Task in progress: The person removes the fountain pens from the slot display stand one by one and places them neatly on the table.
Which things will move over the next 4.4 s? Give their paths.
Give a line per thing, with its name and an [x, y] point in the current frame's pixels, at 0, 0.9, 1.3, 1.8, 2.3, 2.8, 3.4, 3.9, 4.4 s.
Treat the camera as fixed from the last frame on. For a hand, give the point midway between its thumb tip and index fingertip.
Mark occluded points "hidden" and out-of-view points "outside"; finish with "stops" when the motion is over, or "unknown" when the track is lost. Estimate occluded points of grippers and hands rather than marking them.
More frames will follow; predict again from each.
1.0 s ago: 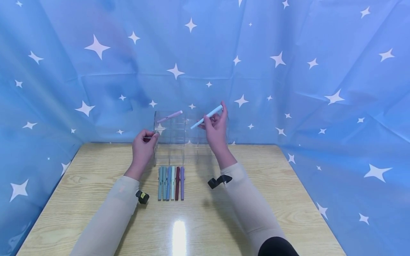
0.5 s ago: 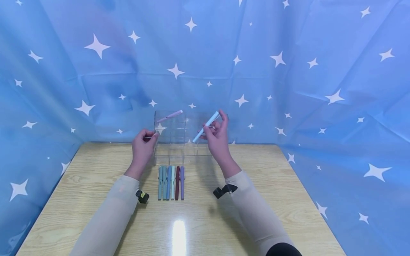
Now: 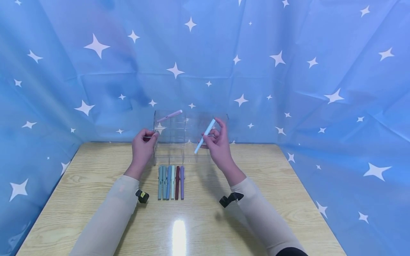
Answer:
light blue fountain pen: [205, 136] [197, 161] [196, 166] [193, 171] [190, 178] [188, 180] stops
right hand: [214, 126] [205, 150] [202, 156] [198, 161] [195, 168] [192, 171] stops

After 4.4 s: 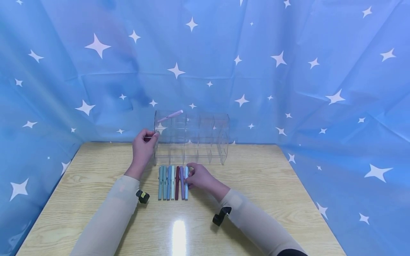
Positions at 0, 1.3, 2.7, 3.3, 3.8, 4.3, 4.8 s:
right hand: [190, 174] [193, 170] [190, 116] [178, 111] [173, 114] [172, 115] [177, 110]

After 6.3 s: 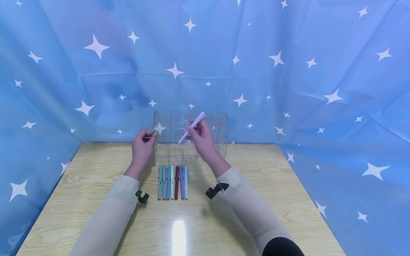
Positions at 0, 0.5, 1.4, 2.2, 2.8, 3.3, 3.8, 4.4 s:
pale pink fountain pen: [192, 128] [195, 137] [196, 160] [193, 174] [192, 180] stops
right hand: [193, 124] [203, 127] [202, 150] [199, 164] [196, 171] stops

